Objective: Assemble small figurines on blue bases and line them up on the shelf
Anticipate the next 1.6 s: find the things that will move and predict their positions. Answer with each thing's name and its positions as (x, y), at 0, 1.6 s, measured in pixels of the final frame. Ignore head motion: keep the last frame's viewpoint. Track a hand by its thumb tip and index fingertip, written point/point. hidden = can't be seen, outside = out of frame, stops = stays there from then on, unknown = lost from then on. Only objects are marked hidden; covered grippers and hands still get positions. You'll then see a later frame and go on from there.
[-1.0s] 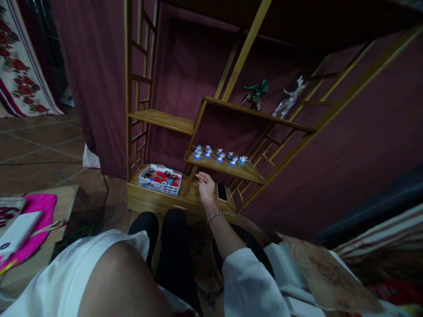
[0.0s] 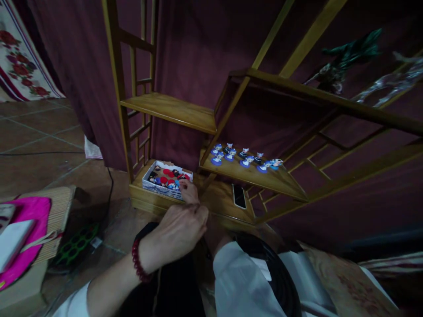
left hand: (204, 229)/(206, 227) (167, 185)/(171, 181)

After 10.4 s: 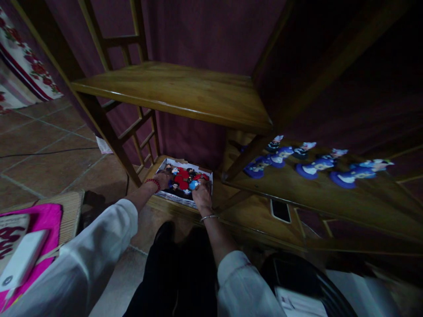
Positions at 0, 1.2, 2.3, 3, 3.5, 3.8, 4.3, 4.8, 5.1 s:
small white and purple figurine: hidden (202, 186) outside hidden hidden hidden hidden hidden hidden
left hand: (169, 187)/(174, 181) (179, 183)/(179, 178) unknown

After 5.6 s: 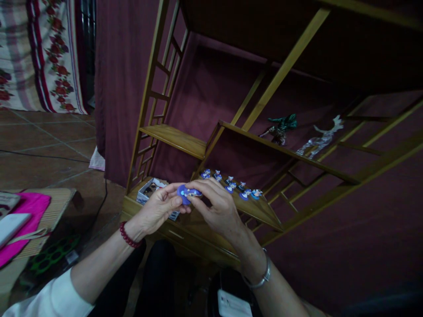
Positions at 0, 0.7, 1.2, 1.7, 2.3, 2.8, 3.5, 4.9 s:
small white and purple figurine: (192, 192) (194, 191) (192, 193) (192, 193) (199, 195) (202, 193) (206, 197) (208, 201)
round blue base: (183, 195) (183, 194) (183, 196) (183, 196) (190, 200) (195, 200) (200, 203) (201, 207)
left hand: (184, 199)/(188, 187) (187, 198)/(189, 187) (184, 196)/(189, 194) (182, 194)/(187, 198) (190, 199)/(193, 203) (191, 195)/(198, 199) (195, 198)/(203, 200) (199, 210)/(203, 204)
right hand: (192, 196)/(184, 188) (191, 194)/(189, 184) (191, 197)/(185, 189) (191, 197)/(185, 190) (195, 199)/(191, 192) (202, 200)/(197, 186) (205, 200)/(200, 191) (209, 205)/(202, 195)

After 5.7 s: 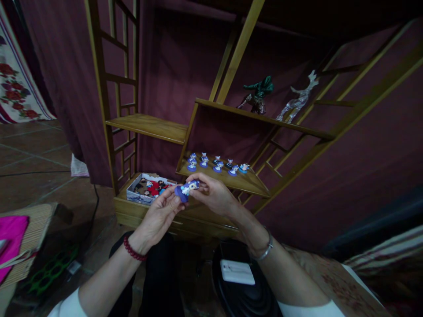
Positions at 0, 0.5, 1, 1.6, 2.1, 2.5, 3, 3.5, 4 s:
small white and purple figurine: (190, 187) (190, 186) (190, 186) (187, 188) (183, 187) (183, 189) (197, 193) (214, 184) (220, 177)
round blue base: (181, 194) (181, 194) (180, 193) (179, 194) (177, 194) (177, 195) (192, 198) (211, 189) (216, 183)
left hand: (182, 198)/(183, 188) (181, 198)/(183, 185) (181, 197)/(184, 185) (181, 196)/(186, 188) (176, 195)/(182, 193) (177, 195)/(181, 196) (193, 199)/(195, 203) (212, 190)/(214, 187) (216, 185)/(220, 181)
right hand: (191, 191)/(186, 183) (192, 191)/(187, 183) (190, 191)/(185, 185) (186, 191)/(179, 188) (181, 191)/(175, 187) (182, 192)/(175, 188) (196, 196)/(189, 193) (214, 187)/(207, 175) (218, 181)/(217, 172)

